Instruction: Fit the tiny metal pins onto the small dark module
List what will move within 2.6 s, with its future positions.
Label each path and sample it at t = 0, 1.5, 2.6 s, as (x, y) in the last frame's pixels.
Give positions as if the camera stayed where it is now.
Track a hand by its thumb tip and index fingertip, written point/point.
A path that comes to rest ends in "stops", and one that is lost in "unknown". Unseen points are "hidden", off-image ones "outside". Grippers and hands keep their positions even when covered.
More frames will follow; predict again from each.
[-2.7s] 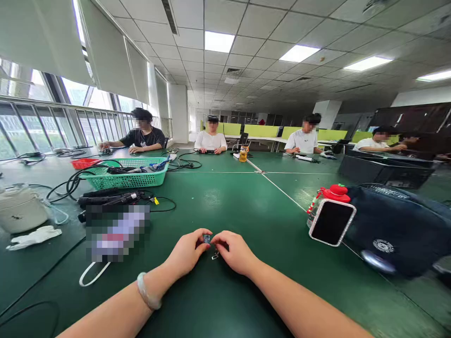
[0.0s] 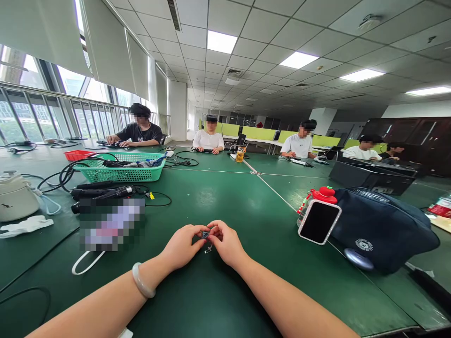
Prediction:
left hand: (204, 241)/(209, 232) (197, 236)/(203, 240) (200, 235)/(205, 235)
right hand: (210, 237)/(208, 229) (206, 254)/(203, 252) (210, 244)/(201, 248)

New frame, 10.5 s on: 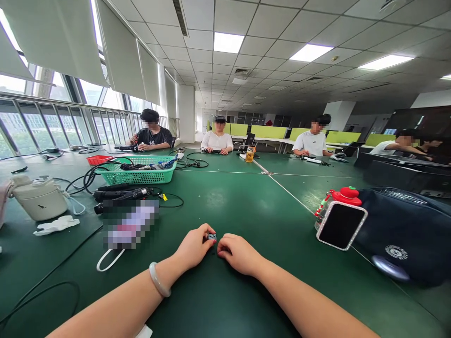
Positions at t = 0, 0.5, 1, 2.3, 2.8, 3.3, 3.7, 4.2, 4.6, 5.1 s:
right hand: (220, 254)/(219, 257) (351, 201)/(332, 201) unknown

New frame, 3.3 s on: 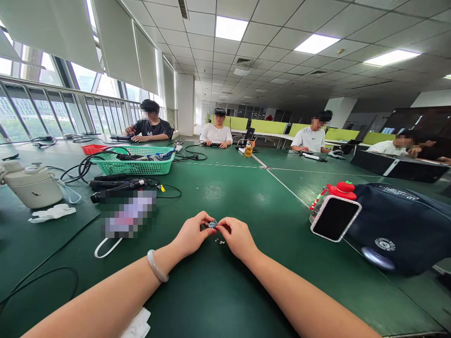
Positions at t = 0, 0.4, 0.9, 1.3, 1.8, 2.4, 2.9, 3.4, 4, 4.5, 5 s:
right hand: (219, 226)/(218, 230) (219, 226)/(219, 226) (219, 225)/(219, 221) (220, 227)/(215, 229) (225, 225)/(217, 220) (272, 196)/(256, 190) (225, 249)/(220, 245) (223, 239)/(223, 244) (220, 226)/(220, 231) (218, 228)/(218, 232) (223, 228)/(223, 229)

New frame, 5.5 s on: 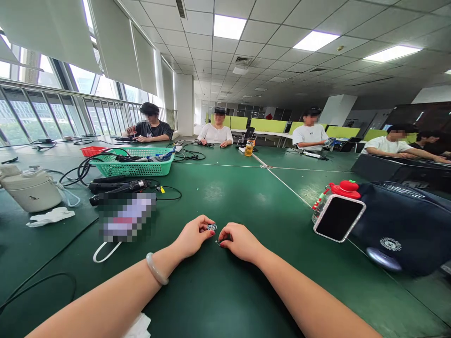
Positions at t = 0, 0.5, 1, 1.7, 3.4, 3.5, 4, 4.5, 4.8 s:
right hand: (223, 244)/(221, 243) (222, 239)/(221, 242) (225, 229)/(222, 233) (219, 228)/(216, 233) (222, 281)/(196, 247) (228, 269)/(216, 253) (271, 189)/(257, 205) (244, 216)/(250, 229) (225, 237)/(228, 237)

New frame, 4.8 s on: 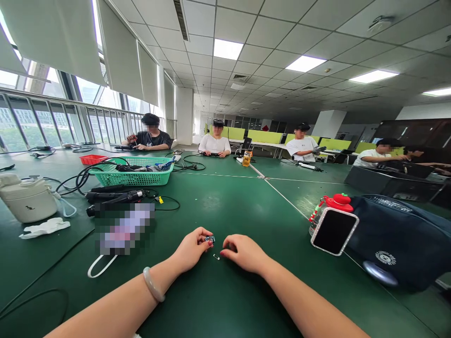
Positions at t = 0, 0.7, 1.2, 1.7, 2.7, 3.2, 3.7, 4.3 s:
right hand: (223, 250)/(227, 250) (218, 256)/(218, 258) (221, 258)/(219, 256) (223, 256)/(223, 258) (150, 272)/(134, 238) (154, 269)/(141, 233) (204, 212)/(194, 193) (219, 261)/(219, 257)

